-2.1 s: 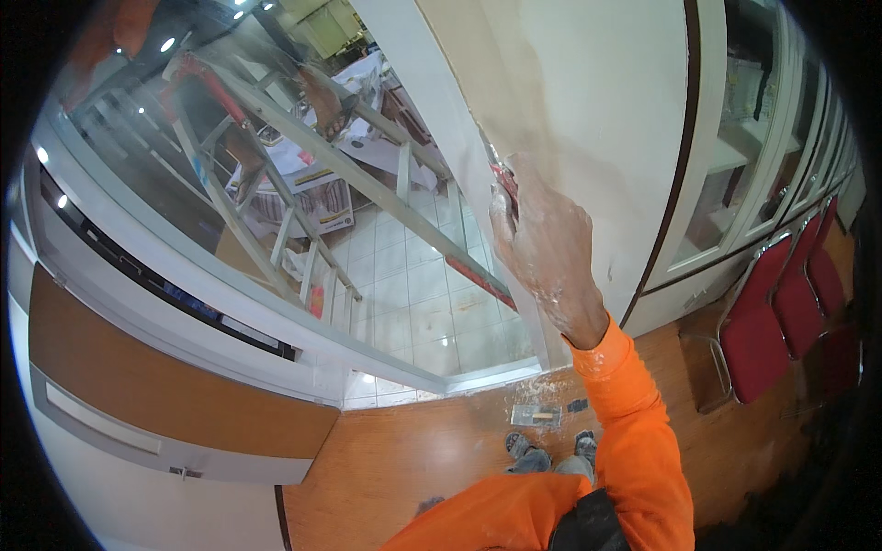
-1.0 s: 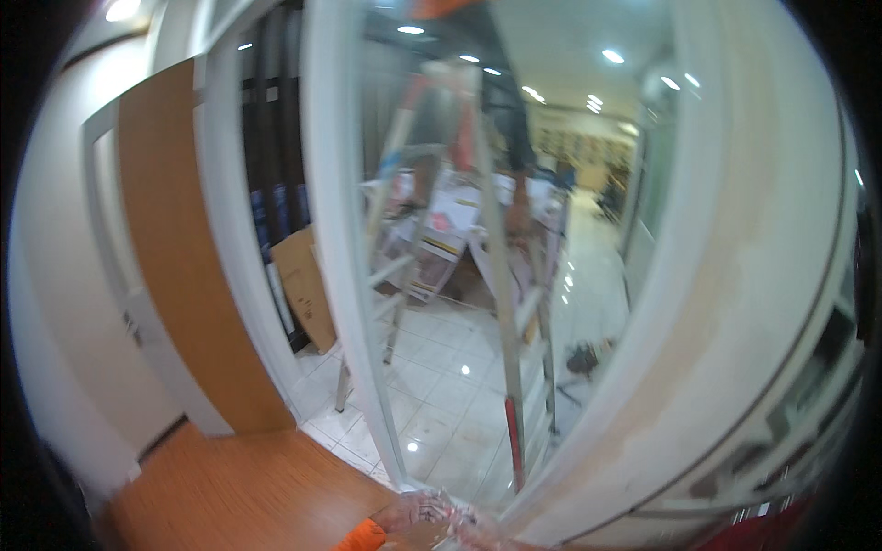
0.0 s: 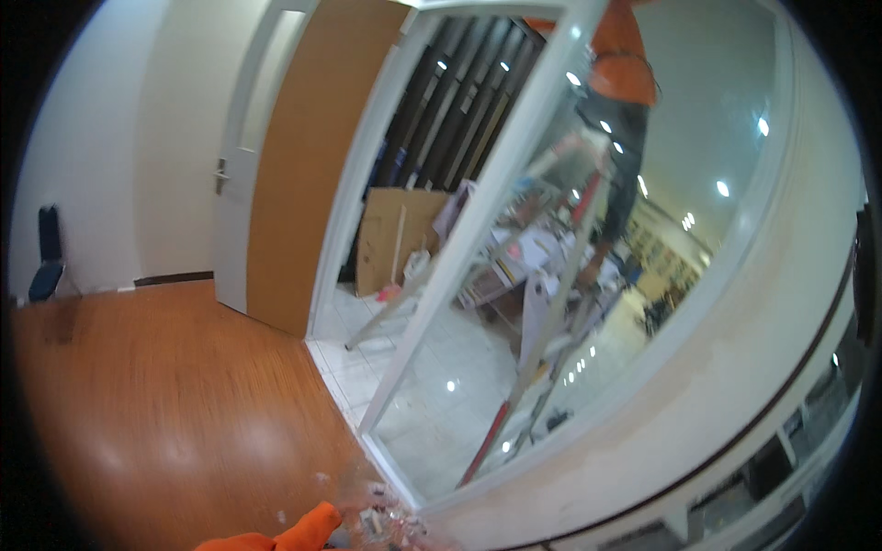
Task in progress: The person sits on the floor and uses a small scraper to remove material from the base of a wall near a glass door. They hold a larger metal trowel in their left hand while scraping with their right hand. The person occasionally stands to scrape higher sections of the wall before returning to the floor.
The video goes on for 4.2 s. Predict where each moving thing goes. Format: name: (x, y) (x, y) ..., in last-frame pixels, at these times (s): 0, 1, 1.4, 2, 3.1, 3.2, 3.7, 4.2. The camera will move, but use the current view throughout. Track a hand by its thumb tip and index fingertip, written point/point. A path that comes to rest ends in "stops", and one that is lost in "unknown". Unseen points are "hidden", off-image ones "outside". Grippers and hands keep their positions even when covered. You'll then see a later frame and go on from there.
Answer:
small red-handled scraper knife: (402, 526) (715, 329) (712, 319) (597, 440) (624, 416) (616, 423) (618, 424) (608, 435)
left hand: (393, 504)/(394, 503) (294, 501)/(294, 501) (295, 509)/(294, 510) (321, 523)/(319, 525) (308, 533)/(307, 535) stops
right hand: (411, 518)/(408, 512) (712, 334)/(718, 332) (709, 327)/(712, 330) (597, 440)/(604, 435) (617, 424)/(626, 417) (610, 430)/(619, 424) (613, 430)/(621, 423) (601, 444)/(610, 435)

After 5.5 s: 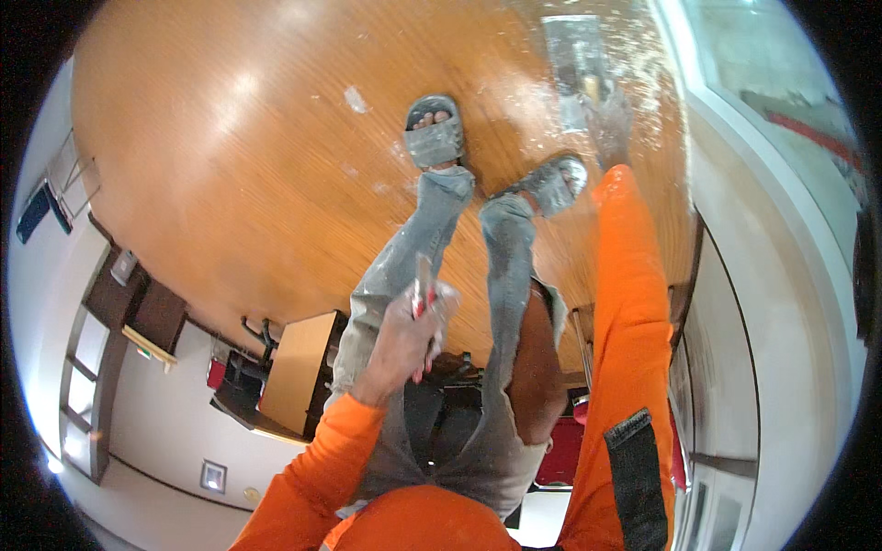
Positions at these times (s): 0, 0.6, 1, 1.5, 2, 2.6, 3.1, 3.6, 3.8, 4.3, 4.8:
small red-handled scraper knife: (422, 292) (369, 308) (128, 339) hidden hidden hidden hidden hidden hidden hidden hidden
metal trowel with wooden handle: (579, 74) (449, 315) outside hidden hidden hidden hidden hidden hidden hidden hidden
left hand: (452, 299)/(449, 312) (395, 314)/(414, 309) (115, 339)/(137, 326) unknown
right hand: (587, 95)/(602, 88) (475, 352)/(497, 303) unknown

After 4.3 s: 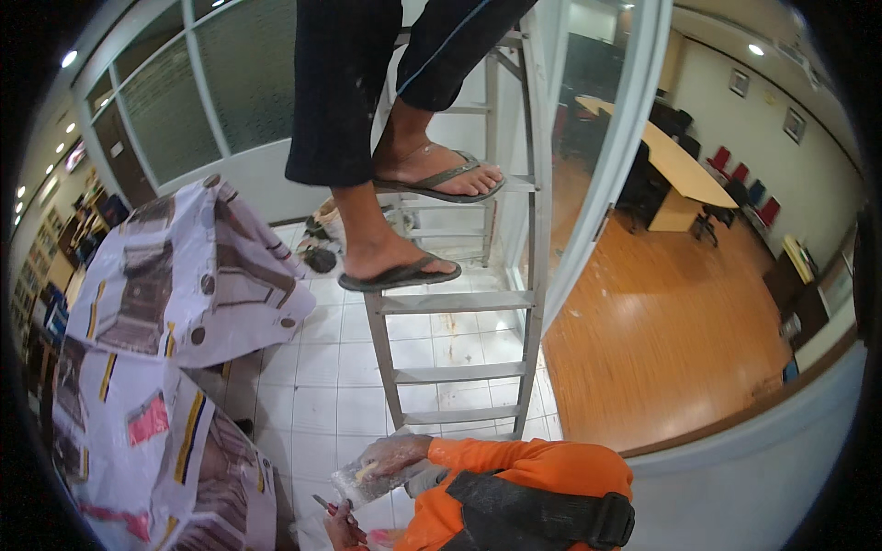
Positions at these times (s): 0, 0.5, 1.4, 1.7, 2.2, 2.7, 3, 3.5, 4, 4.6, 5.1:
small red-handled scraper knife: (332, 510) (264, 468) (246, 290) (272, 248) (310, 224) (308, 213) (299, 230) (286, 237) (299, 246) (313, 252) hidden
metal trowel with wooden handle: (378, 472) (305, 434) (285, 284) (304, 251) (336, 220) (331, 213) (315, 231) (323, 252) stops
left hand: (345, 502)/(346, 517) (266, 456)/(271, 458) (247, 272)/(259, 281) (283, 240)/(282, 251) (318, 223)/(311, 231) (313, 210)/(309, 221) (302, 226)/(299, 234) (291, 232)/(292, 239) (300, 243)/(302, 247) (302, 251)/(306, 255) (262, 283)/(266, 290)
right hand: (367, 480)/(370, 471) (287, 438)/(289, 432) (276, 276)/(284, 280) (294, 242)/(303, 247) (332, 204)/(335, 214) (334, 198)/(331, 205) (314, 215)/(312, 223) (320, 242)/(322, 250) (322, 257)/(323, 263) (308, 251)/(315, 255) (311, 250)/(316, 254)

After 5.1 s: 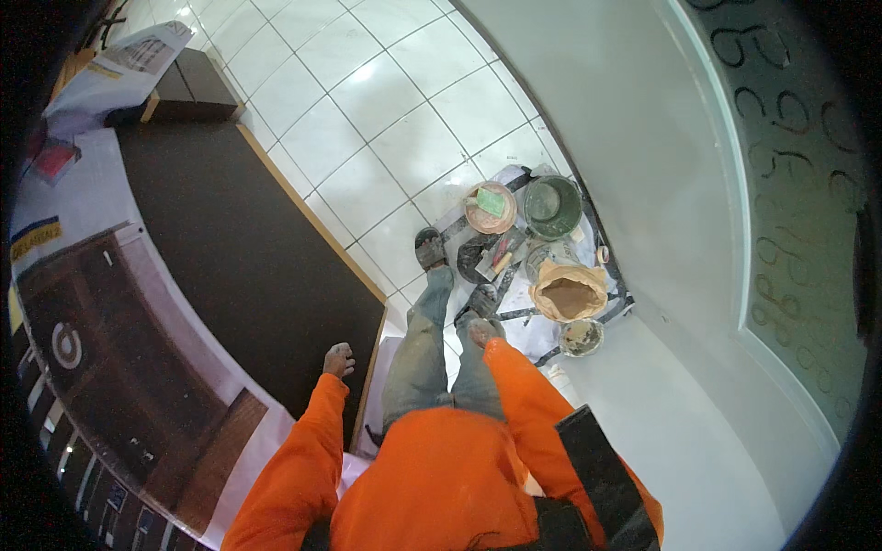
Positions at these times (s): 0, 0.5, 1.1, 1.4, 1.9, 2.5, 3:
left hand: (350, 343)/(351, 342) (395, 314)/(395, 309) (341, 188)/(330, 183) (348, 150)/(350, 160) (102, 68)/(110, 66) unknown
right hand: (472, 323)/(474, 320) (466, 235)/(462, 232) (375, 13)/(382, 26) unknown

